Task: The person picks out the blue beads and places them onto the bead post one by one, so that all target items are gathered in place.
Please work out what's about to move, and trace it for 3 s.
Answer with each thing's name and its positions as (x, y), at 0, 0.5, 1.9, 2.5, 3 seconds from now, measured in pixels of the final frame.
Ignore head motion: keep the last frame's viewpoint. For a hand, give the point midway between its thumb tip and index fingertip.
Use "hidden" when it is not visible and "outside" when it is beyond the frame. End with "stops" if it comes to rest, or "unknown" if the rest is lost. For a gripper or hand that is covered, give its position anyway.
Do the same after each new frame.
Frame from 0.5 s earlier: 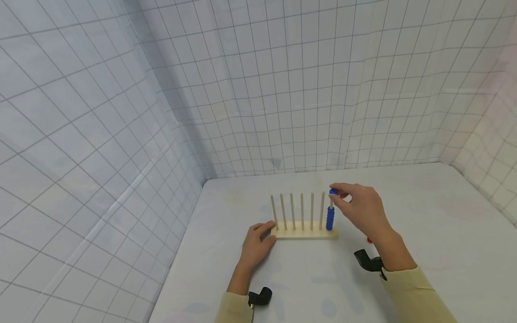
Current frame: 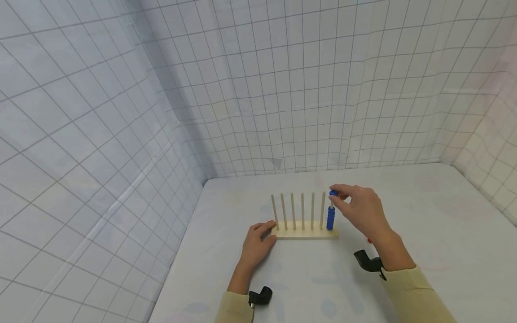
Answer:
blue bead: (334, 193) (333, 197) (332, 201) (331, 204) (331, 206)
right hand: (322, 194) (322, 197) (322, 200) (322, 205) (323, 205)

